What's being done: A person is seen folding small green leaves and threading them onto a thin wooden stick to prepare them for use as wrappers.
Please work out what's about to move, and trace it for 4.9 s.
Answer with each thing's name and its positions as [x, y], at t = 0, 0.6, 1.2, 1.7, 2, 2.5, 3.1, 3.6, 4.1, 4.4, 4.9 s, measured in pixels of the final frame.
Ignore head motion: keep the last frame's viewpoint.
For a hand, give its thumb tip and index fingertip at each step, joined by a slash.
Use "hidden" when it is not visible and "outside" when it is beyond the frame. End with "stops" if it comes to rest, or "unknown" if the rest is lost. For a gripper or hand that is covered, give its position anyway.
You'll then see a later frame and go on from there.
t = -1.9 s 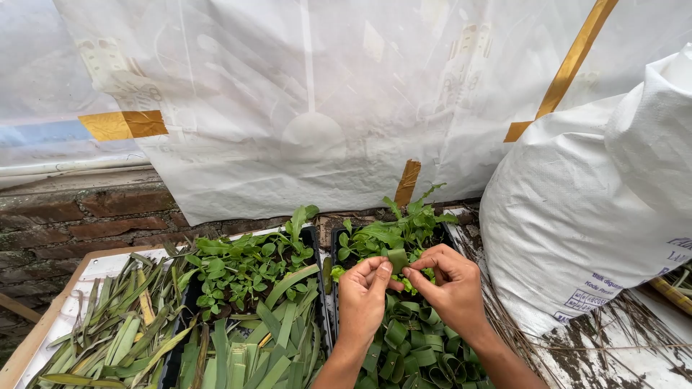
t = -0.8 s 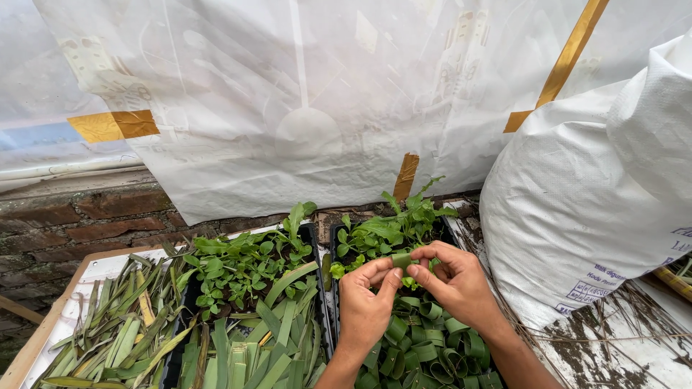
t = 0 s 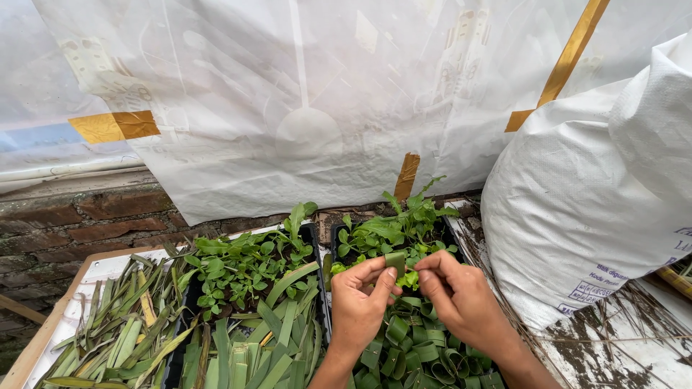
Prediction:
green leaf strip: [396, 261] [405, 266] [402, 264] [404, 270] [401, 281] [403, 283] [400, 275] [404, 266] [396, 268] [397, 278] [397, 277]
left hand: [396, 271]/[399, 255] [403, 276]/[409, 274] [398, 274]/[403, 266] [396, 277]/[404, 263] [392, 280]/[405, 286] [397, 285]/[410, 282] [396, 283]/[407, 294] [408, 276]/[406, 280] [400, 278]/[398, 277] [393, 282]/[386, 303] [395, 284]/[406, 282]
right hand: [420, 275]/[416, 275] [416, 281]/[418, 281] [415, 277]/[409, 269] [413, 277]/[409, 277] [410, 282]/[410, 288] [412, 288]/[411, 287] [412, 282]/[414, 281] [417, 268]/[414, 266] [409, 271]/[408, 272] [414, 280]/[418, 290] [412, 281]/[413, 274]

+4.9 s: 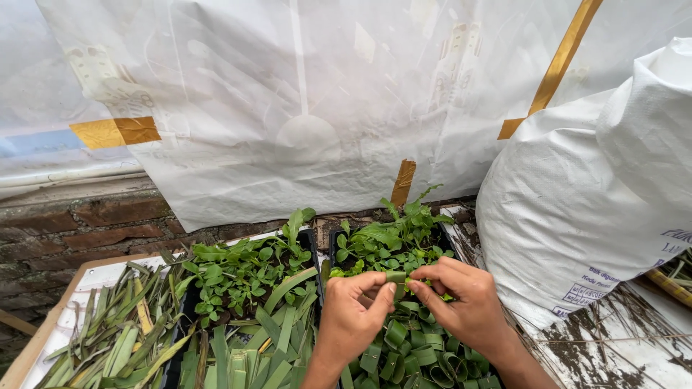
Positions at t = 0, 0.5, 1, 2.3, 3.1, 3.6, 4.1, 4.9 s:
green leaf strip: [396, 281] [400, 273] [390, 266] hidden hidden hidden hidden hidden
thin wooden stick: [495, 284] hidden hidden [509, 305] [486, 300] [468, 306] stops
left hand: [394, 288]/[404, 286] [404, 282]/[414, 279] [392, 276]/[401, 275] [339, 265]/[342, 243] [227, 371]/[219, 352] [247, 371]/[251, 373] outside [214, 384]/[211, 356]
right hand: [411, 284]/[412, 278] [412, 282]/[412, 277] [409, 283]/[405, 266] [448, 304]/[432, 295] [468, 314]/[450, 295] [457, 324]/[442, 304] stops

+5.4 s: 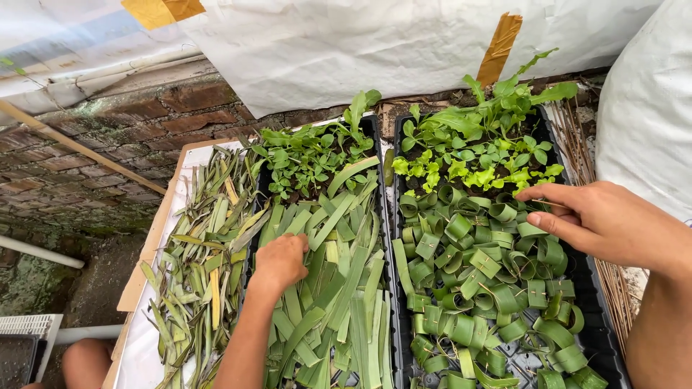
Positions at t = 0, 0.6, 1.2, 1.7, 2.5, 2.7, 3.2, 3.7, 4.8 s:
green leaf strip: hidden hidden hidden hidden [302, 263] [298, 252] [416, 190] [432, 171] [448, 171]
left hand: [293, 271]/[305, 251] [289, 253]/[284, 235] [311, 257]/[306, 228] [323, 248]/[318, 234] [321, 248]/[285, 250] [310, 230]/[294, 255] [412, 152]/[419, 155] [400, 166]/[424, 151] [435, 186]/[441, 170]
right hand: [531, 221]/[517, 202] [531, 221]/[518, 201] [528, 222]/[514, 202] [526, 223]/[512, 204] [526, 223]/[512, 203] [535, 225]/[525, 204] [449, 219]/[428, 215] [441, 176]/[450, 193] [450, 191]/[441, 176]

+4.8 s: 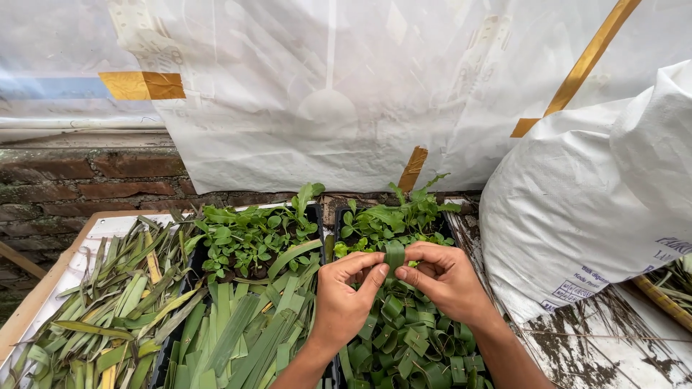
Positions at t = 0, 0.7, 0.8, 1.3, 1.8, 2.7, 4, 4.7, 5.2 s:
green leaf strip: [395, 256] [399, 264] [400, 263] [377, 253] [358, 240] [384, 253] [387, 255] [389, 269] [391, 268]
thin wooden stick: hidden hidden hidden hidden [482, 270] [469, 292] [473, 296] [479, 266] [479, 267]
left hand: [387, 267]/[390, 255] [408, 278]/[407, 277] [407, 279]/[409, 271] [385, 265]/[393, 253] [367, 255]/[371, 239] [387, 266]/[394, 255] [385, 266]/[389, 258] [385, 268]/[388, 277] [388, 272]/[395, 273]
right hand: [395, 272]/[388, 260] [406, 269]/[408, 274] [407, 268]/[409, 272] [412, 271]/[409, 266] [412, 267]/[409, 258] [395, 267]/[396, 266] [397, 268]/[396, 262] [400, 269]/[401, 271] [399, 271]/[400, 274]

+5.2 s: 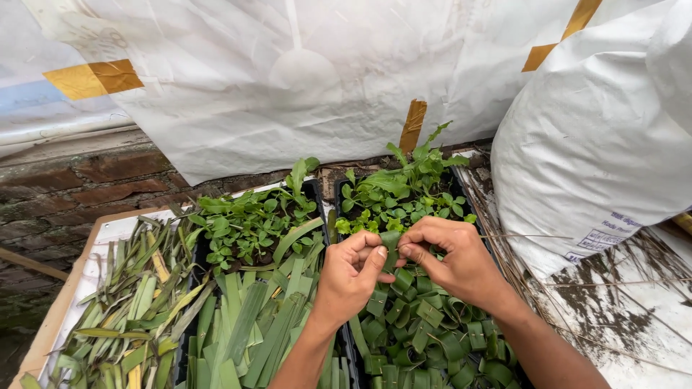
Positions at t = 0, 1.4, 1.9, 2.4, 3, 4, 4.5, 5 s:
green leaf strip: [389, 247] [387, 238] [390, 243] [367, 230] hidden hidden hidden hidden
green leaf strip: hidden hidden hidden hidden hidden [378, 248] [395, 258] [398, 244]
thin wooden stick: [487, 237] [483, 249] [475, 257] [511, 222] [478, 234] hidden hidden [462, 245]
left hand: [386, 251]/[395, 251] [391, 251]/[392, 249] [395, 254]/[391, 253] [368, 245]/[372, 238] [269, 265]/[268, 272] [371, 227]/[383, 219] [378, 246]/[399, 248] [372, 251]/[377, 245]
right hand: [397, 251]/[399, 253] [403, 243]/[404, 246] [407, 248]/[405, 248] [477, 205]/[480, 210] [442, 223]/[432, 218] [400, 266]/[390, 272] [393, 264]/[407, 281] [404, 254]/[404, 261]

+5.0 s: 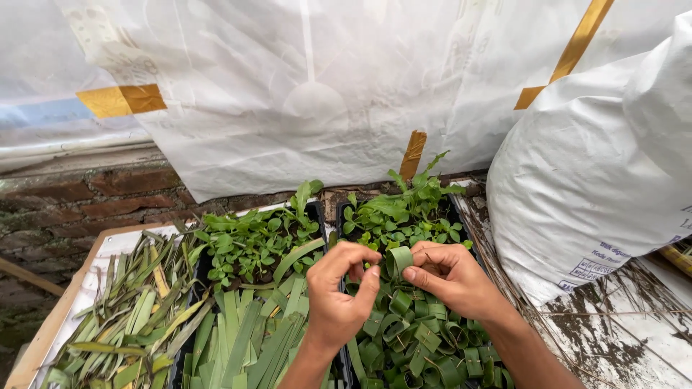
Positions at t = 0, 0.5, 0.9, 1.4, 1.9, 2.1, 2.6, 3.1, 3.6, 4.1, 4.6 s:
green leaf strip: [399, 263] [401, 253] [398, 247] [396, 251] [401, 257] [405, 259] [407, 263] [386, 253] [398, 265] [385, 255] [391, 256]
thin wooden stick: [460, 265] [466, 263] [460, 261] [458, 264] [459, 264] [460, 266] [465, 271] [485, 300] [491, 307] stops
left hand: [375, 267]/[379, 261] [401, 273]/[400, 248] [400, 264]/[396, 256] [395, 261]/[399, 242] [396, 265]/[401, 250] [399, 270]/[399, 269] [409, 276]/[416, 273] [392, 263]/[401, 257] [401, 273]/[404, 262] [393, 265]/[394, 250] [394, 268]/[394, 255]
right hand: [405, 273]/[404, 279] [404, 269]/[399, 255] [405, 260]/[408, 249] [399, 264]/[405, 254] [402, 272]/[409, 264] [405, 273]/[415, 273] [406, 277]/[418, 278] [414, 274]/[412, 266] [410, 274]/[413, 279] [402, 278]/[401, 276] [401, 271]/[404, 275]

